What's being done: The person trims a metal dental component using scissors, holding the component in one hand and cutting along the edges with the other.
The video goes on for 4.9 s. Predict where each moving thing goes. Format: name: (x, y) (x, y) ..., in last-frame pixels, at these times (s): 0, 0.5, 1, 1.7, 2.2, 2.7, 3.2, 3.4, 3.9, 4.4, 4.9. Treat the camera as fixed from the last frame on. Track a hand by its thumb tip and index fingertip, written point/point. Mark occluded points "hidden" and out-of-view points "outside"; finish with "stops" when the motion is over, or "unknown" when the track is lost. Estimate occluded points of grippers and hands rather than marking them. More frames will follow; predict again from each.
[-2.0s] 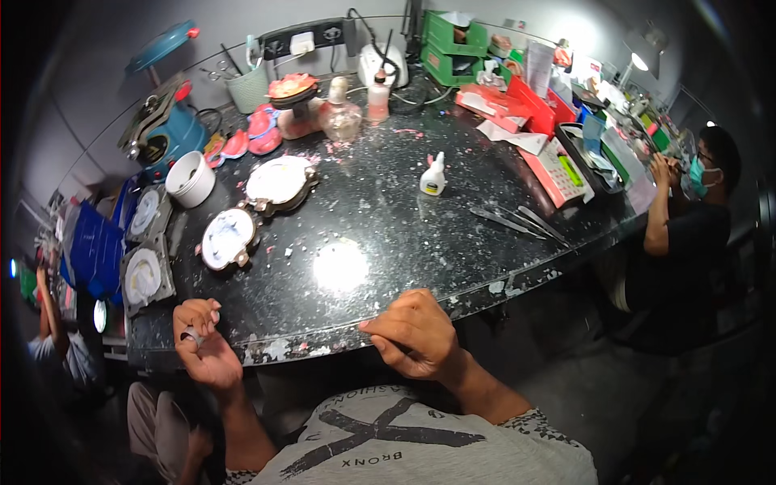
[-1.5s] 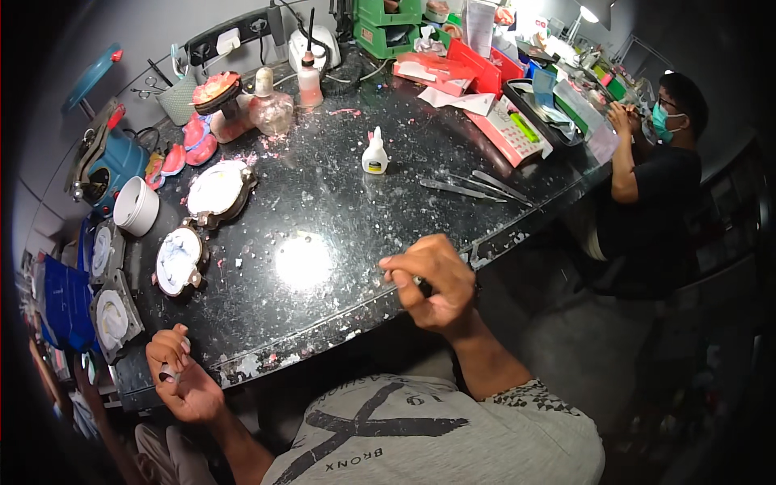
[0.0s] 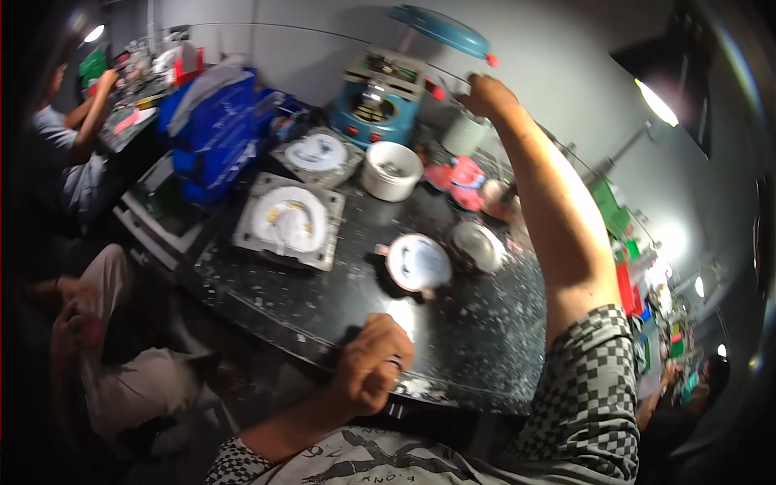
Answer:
silver metal tube: (393, 363) (403, 363) (444, 331) (490, 289) (487, 230) (492, 233) (485, 229) (484, 236) (480, 236) (498, 227) (499, 245)
steel scissors: (474, 105) (489, 106) (528, 233) (479, 269) (494, 276) (489, 277) (487, 274) (491, 278) (490, 280) (499, 274) (499, 282)
left hand: (398, 360)/(399, 364) (405, 361)/(406, 363) (537, 301)/(501, 235) (516, 285)/(512, 280) (493, 232)/(508, 221) (484, 232)/(511, 219) (478, 231)/(498, 211) (482, 232)/(493, 220) (473, 237)/(489, 225) (491, 233)/(506, 214) (493, 251)/(506, 237)
right hand: (456, 98)/(471, 93) (502, 76)/(508, 76) (547, 233)/(544, 213) (498, 303)/(516, 277) (480, 323)/(487, 307) (478, 315)/(490, 316) (478, 315)/(495, 314) (477, 324)/(496, 315) (478, 321)/(502, 316) (487, 311)/(510, 314) (482, 333)/(495, 302)

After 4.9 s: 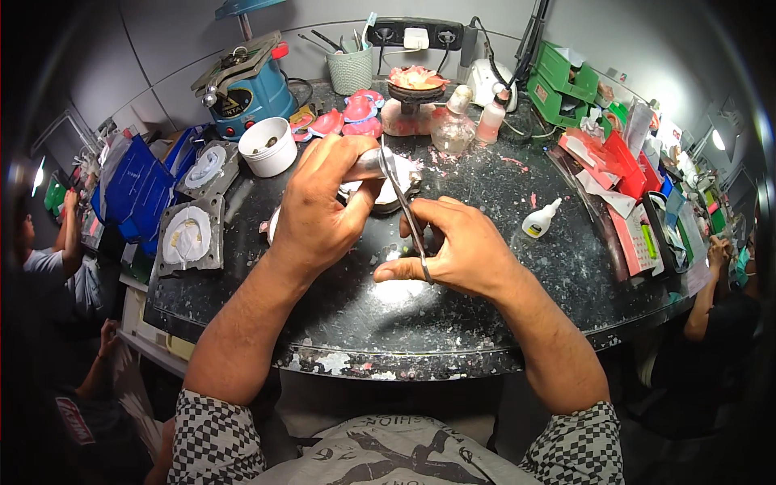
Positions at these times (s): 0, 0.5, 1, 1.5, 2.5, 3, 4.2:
silver metal tube: (366, 165) (367, 168) (371, 170) (366, 173) (313, 150) (351, 122) hidden
steel scissors: (405, 209) (406, 211) (407, 209) (404, 206) (423, 234) (458, 215) (165, 304)
left hand: (365, 175)/(368, 152) (369, 187)/(373, 160) (367, 187)/(370, 166) (366, 188)/(371, 175) (297, 141)/(327, 153) (351, 138)/(360, 157) (373, 130)/(359, 127)
right hand: (379, 283)/(417, 234) (379, 280)/(404, 251) (383, 277)/(402, 248) (378, 280)/(402, 233) (393, 278)/(415, 223) (412, 260)/(433, 224) (150, 314)/(172, 296)

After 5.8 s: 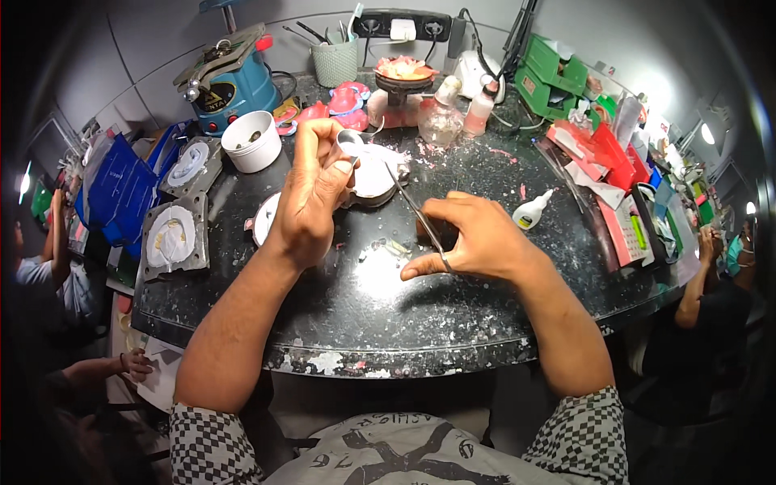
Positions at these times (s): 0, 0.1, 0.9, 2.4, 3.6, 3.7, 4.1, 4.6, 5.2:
silver metal tube: (347, 145) (358, 149) (390, 182) (380, 168) (380, 178) (374, 176) (361, 167) (327, 158) (354, 185)
steel scissors: (416, 212) (420, 210) (425, 208) (431, 198) (423, 200) (421, 197) (433, 182) (441, 175) (430, 189)
left hand: (342, 161)/(346, 132) (357, 165)/(355, 135) (391, 190)/(396, 170) (390, 193)/(388, 153) (365, 173)/(382, 182) (356, 165)/(379, 185) (345, 135)/(373, 187) (322, 152)/(343, 168) (357, 180)/(358, 196)
right hand: (405, 276)/(437, 233) (409, 281)/(441, 233) (407, 279)/(447, 236) (412, 276)/(443, 221) (408, 278)/(448, 234) (408, 269)/(449, 233) (414, 245)/(455, 226) (416, 238)/(457, 222) (414, 254)/(450, 231)

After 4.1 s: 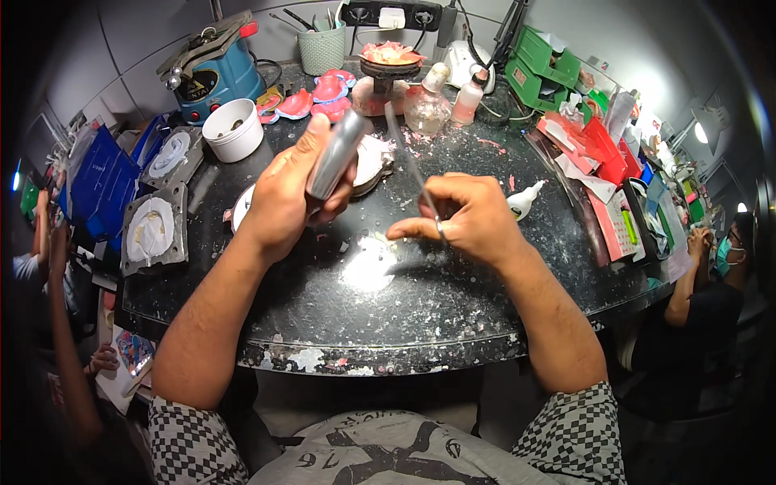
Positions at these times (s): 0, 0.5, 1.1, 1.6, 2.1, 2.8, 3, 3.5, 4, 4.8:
silver metal tube: (337, 155) (302, 146) (330, 175) (324, 171) (341, 141) (357, 174) (358, 177) (356, 166) (321, 158) (324, 168)
steel scissors: (415, 172) (423, 164) (412, 180) (404, 190) (410, 195) (411, 195) (408, 197) (400, 193) (407, 185) (408, 190)
left hand: (320, 121)/(351, 177) (296, 140)/(319, 157) (332, 169)/(335, 187) (331, 164)/(331, 187) (344, 148)/(344, 137) (381, 188)/(378, 164) (383, 188)/(377, 166) (364, 165)/(369, 166) (311, 118)/(340, 159) (336, 163)/(333, 181)
right hand: (394, 239)/(438, 219) (396, 231)/(441, 214) (395, 247)/(433, 224) (394, 261)/(431, 232) (394, 278)/(433, 232) (392, 279)/(422, 217) (390, 282)/(421, 222) (382, 268)/(427, 231) (390, 259)/(435, 231) (390, 261)/(430, 232)

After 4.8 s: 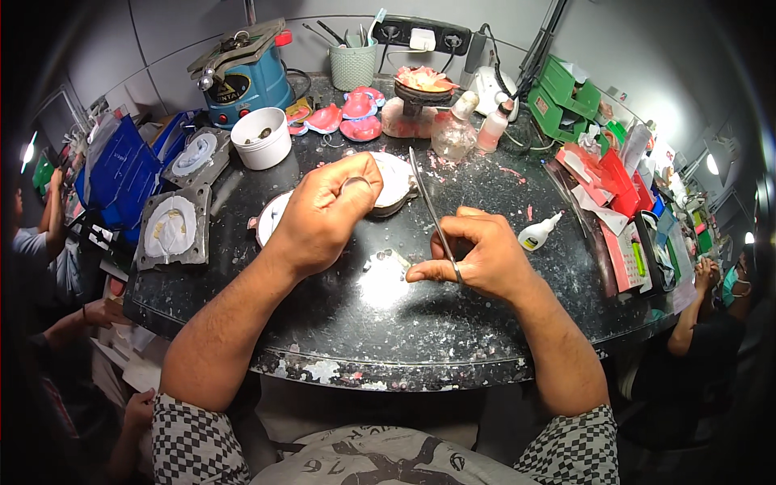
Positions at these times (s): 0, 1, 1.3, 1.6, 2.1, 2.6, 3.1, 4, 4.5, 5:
silver metal tube: (356, 188) (394, 194) (390, 186) (390, 173) (388, 187) (373, 198) (375, 174) (376, 185) (347, 162) (289, 158)
steel scissors: (433, 215) (432, 219) (429, 213) (430, 204) (430, 227) (422, 223) (428, 218) (428, 213) (451, 192) (510, 179)
left hand: (370, 185)/(364, 201) (400, 212)/(408, 177) (396, 203)/(402, 169) (381, 173)/(398, 171) (376, 177)/(391, 189) (370, 169)/(389, 217) (392, 182)/(390, 166) (376, 170)/(392, 190) (330, 137)/(364, 148) (274, 146)/(298, 154)
right hand: (411, 282)/(450, 256) (404, 300)/(440, 246) (405, 287)/(451, 250) (412, 275)/(457, 248) (408, 305)/(443, 251) (405, 303)/(445, 262) (404, 292)/(444, 261) (411, 283)/(444, 253) (421, 252)/(469, 246) (452, 224)/(472, 216)

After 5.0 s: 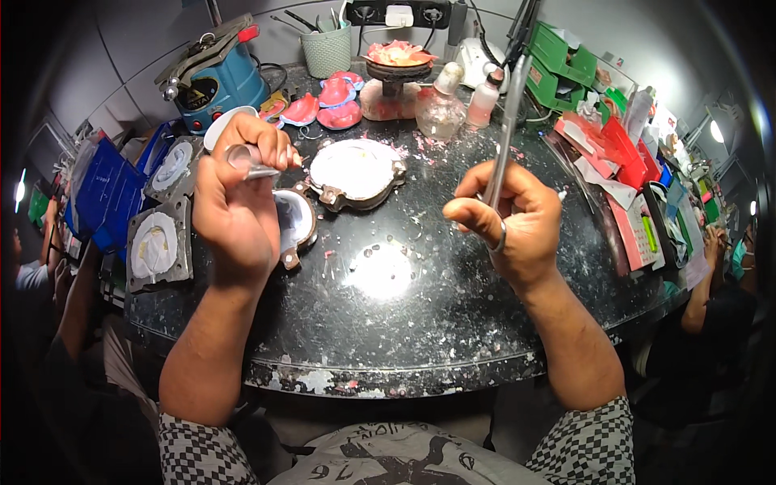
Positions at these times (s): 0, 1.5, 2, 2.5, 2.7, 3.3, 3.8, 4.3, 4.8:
silver metal tube: (247, 162) (313, 186) (339, 149) (365, 187) (367, 192) (358, 185) (380, 191) (370, 191) (358, 174)
steel scissors: (502, 158) (435, 188) (435, 196) (422, 207) (420, 212) (429, 185) (419, 218) (414, 209) (413, 203)
left hand: (229, 153)/(258, 157) (309, 171)/(325, 204) (334, 155)/(344, 133) (378, 202)/(379, 170) (383, 208)/(384, 173) (344, 166)/(378, 174) (369, 191)/(382, 183) (359, 178)/(383, 180) (361, 177)/(366, 156)
right hand: (438, 215)/(462, 202) (406, 270)/(433, 230) (403, 286)/(427, 226) (400, 304)/(414, 215) (399, 305)/(412, 212) (404, 276)/(446, 238) (396, 307)/(430, 234) (399, 290)/(446, 243) (399, 276)/(439, 244)

